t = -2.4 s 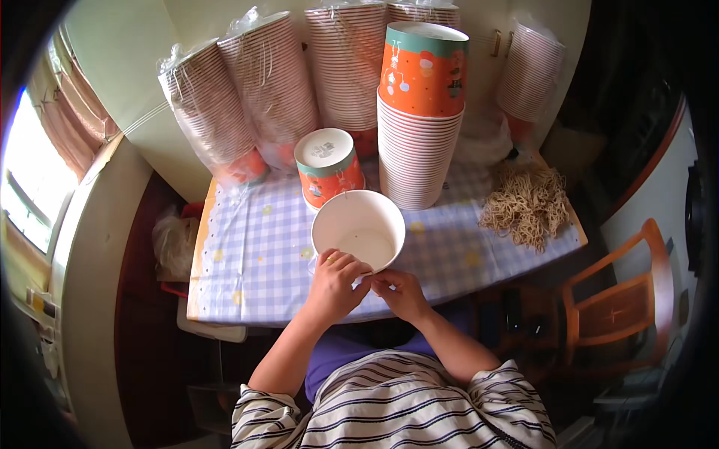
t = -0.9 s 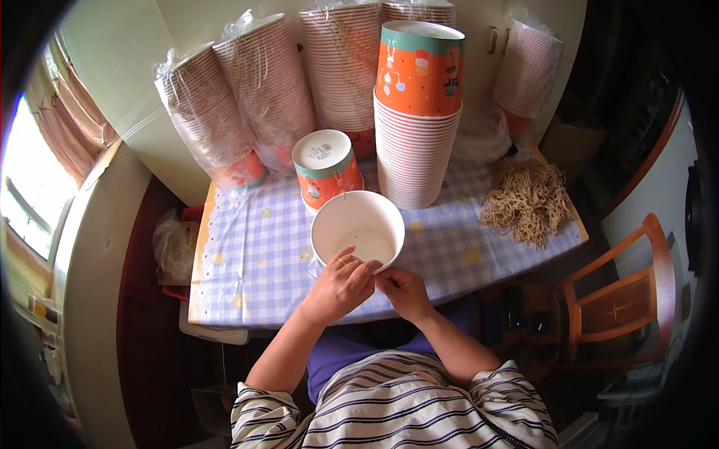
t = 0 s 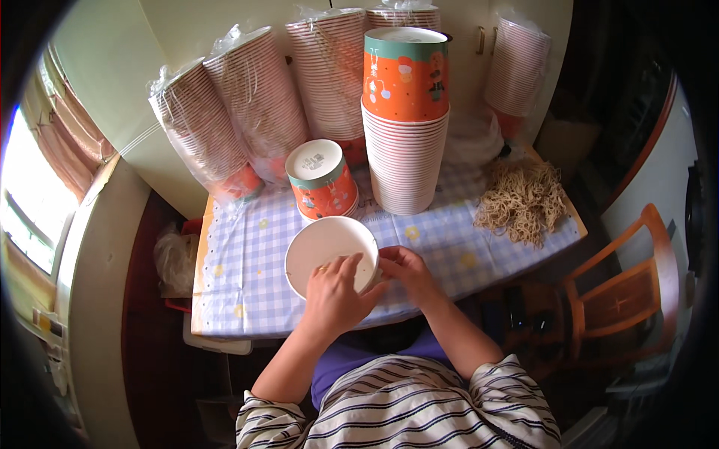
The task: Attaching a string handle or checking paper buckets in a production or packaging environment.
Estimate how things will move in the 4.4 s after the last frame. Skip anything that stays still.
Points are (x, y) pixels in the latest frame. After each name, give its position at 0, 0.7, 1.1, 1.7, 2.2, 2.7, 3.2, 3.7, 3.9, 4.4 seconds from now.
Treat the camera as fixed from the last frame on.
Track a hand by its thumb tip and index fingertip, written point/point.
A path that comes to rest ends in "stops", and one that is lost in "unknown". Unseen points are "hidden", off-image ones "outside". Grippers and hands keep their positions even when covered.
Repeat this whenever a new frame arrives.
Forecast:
left hand: (382, 284)/(360, 260) (363, 283)/(359, 277) (368, 273)/(358, 271) (362, 278)/(356, 274) (363, 274)/(364, 257) (368, 277)/(366, 255) (360, 287)/(352, 264) (343, 274)/(338, 270) (352, 273)/(348, 269) (358, 275)/(354, 276)
right hand: (381, 259)/(376, 256) (362, 276)/(362, 273) (365, 275)/(367, 272) (373, 275)/(369, 271) (364, 279)/(359, 279) (365, 279)/(362, 278) (367, 285)/(364, 277) (362, 290)/(363, 288) (370, 285)/(373, 283) outside/(219, 440)

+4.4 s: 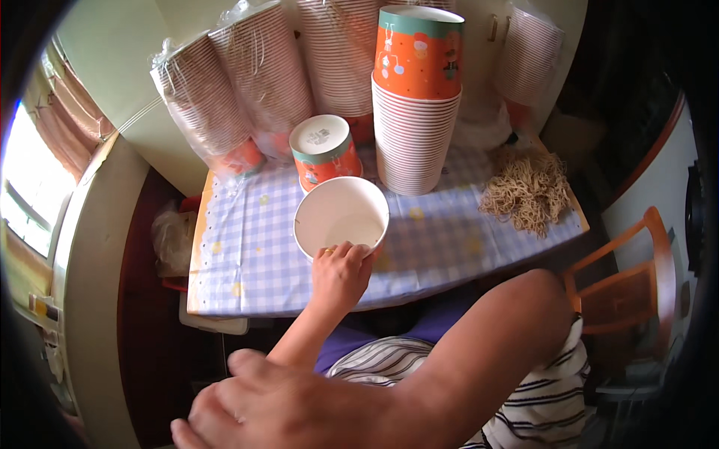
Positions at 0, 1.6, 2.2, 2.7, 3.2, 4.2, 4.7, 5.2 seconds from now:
orange paper bucket with string handle: (342, 220) (332, 117) (334, 149) stops
left hand: (372, 255)/(368, 255) (345, 252)/(342, 243) (347, 254)/(345, 248) stops
right hand: outside/(224, 424) (384, 95)/(384, 96) (368, 123)/(369, 123) (364, 134)/(367, 134) (361, 135)/(364, 135) (358, 134)/(361, 134) (359, 140)/(361, 139) (360, 142)/(362, 141)

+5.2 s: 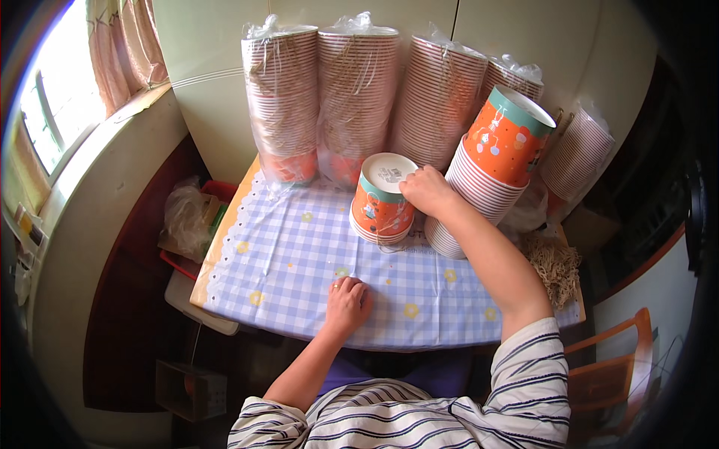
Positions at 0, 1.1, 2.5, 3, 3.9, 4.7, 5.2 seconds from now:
orange paper bucket with teal band: (508, 135) (505, 134) (614, 108) (459, 278) (454, 287) (449, 296) (449, 296)
left hand: (366, 294)/(366, 287) (364, 293)/(364, 288) (362, 293)/(361, 288) (396, 296)/(394, 289) (383, 252)/(383, 248) (363, 254)/(364, 235) (365, 254)/(366, 232)
right hand: (409, 189)/(410, 189) (530, 154)/(543, 134) (642, 165)/(646, 164) (487, 304)/(481, 306) (503, 275)/(489, 279) (401, 201)/(398, 178) (407, 191)/(402, 185)

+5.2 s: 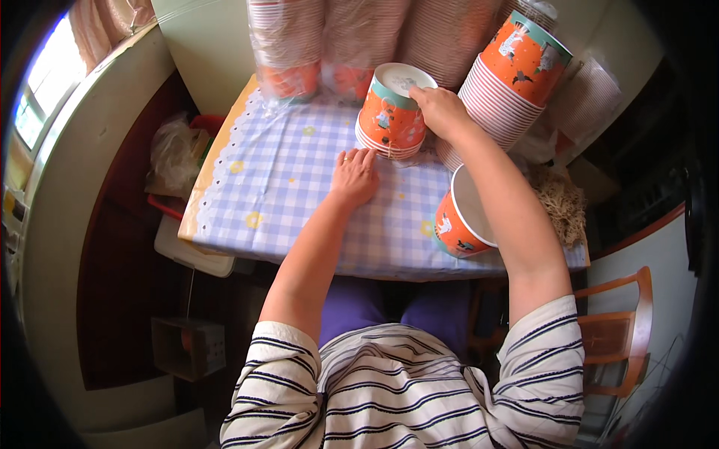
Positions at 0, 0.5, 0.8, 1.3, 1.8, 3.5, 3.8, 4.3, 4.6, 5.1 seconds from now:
left hand: (373, 172)/(373, 149) (373, 172)/(374, 149) (374, 171)/(374, 147) (354, 176)/(350, 155) (345, 195)/(344, 178) (365, 148)/(348, 125) (366, 141)/(361, 140) (371, 146)/(373, 147) (378, 146)/(379, 145) (374, 137)/(377, 138)
right hand: (422, 102)/(416, 96) (423, 102)/(417, 97) (423, 103)/(417, 98) (445, 117)/(448, 108) (525, 155)/(525, 153) (404, 119)/(409, 115) (411, 92)/(416, 80) (413, 97)/(421, 95) (421, 84)/(424, 79) (424, 109)/(428, 106)

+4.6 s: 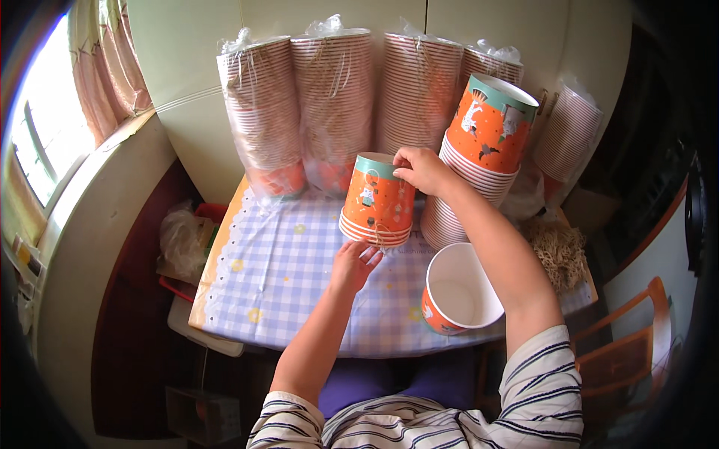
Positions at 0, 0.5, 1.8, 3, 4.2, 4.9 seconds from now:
left hand: (363, 238)/(365, 237) (357, 232)/(360, 232) (356, 232)/(360, 230) (358, 240)/(360, 241) (363, 253)/(362, 246) (388, 206)/(385, 178)
right hand: (396, 173)/(398, 166) (397, 201)/(401, 198) (386, 181)/(389, 163) (383, 183)/(390, 171) (380, 200)/(384, 192) (402, 249)/(384, 250)

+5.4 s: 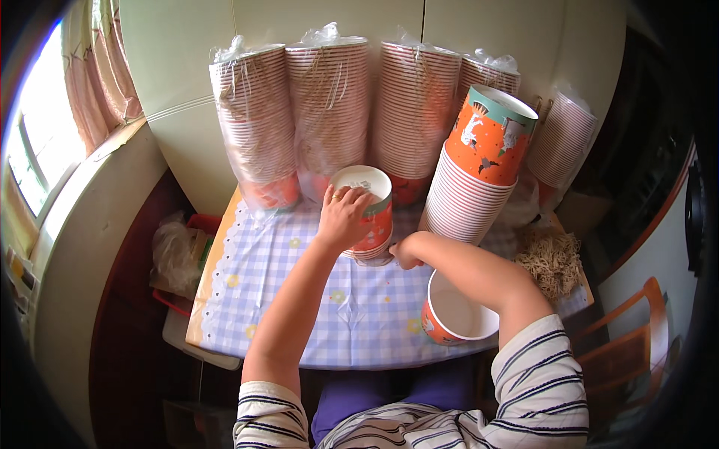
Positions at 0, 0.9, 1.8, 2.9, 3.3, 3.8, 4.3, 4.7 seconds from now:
orange paper bucket with string handle: (363, 207) (356, 218) (355, 222) (367, 214) stops
short stack of orange paper buckets: (367, 249) (362, 261) (361, 264) (373, 258) (375, 255) (368, 251) stops
left hand: (370, 221)/(371, 196) (360, 236)/(362, 210) (355, 243)/(358, 217) (376, 229)/(378, 204) (350, 223)/(339, 196) (359, 256)/(339, 233) (395, 260)/(383, 250) (416, 285)/(408, 261)
right hand: (412, 263)/(401, 256) (415, 267)/(418, 268) (410, 264)/(408, 262) (418, 264)/(417, 261) (401, 218)/(404, 208) (384, 223)/(379, 203) stops

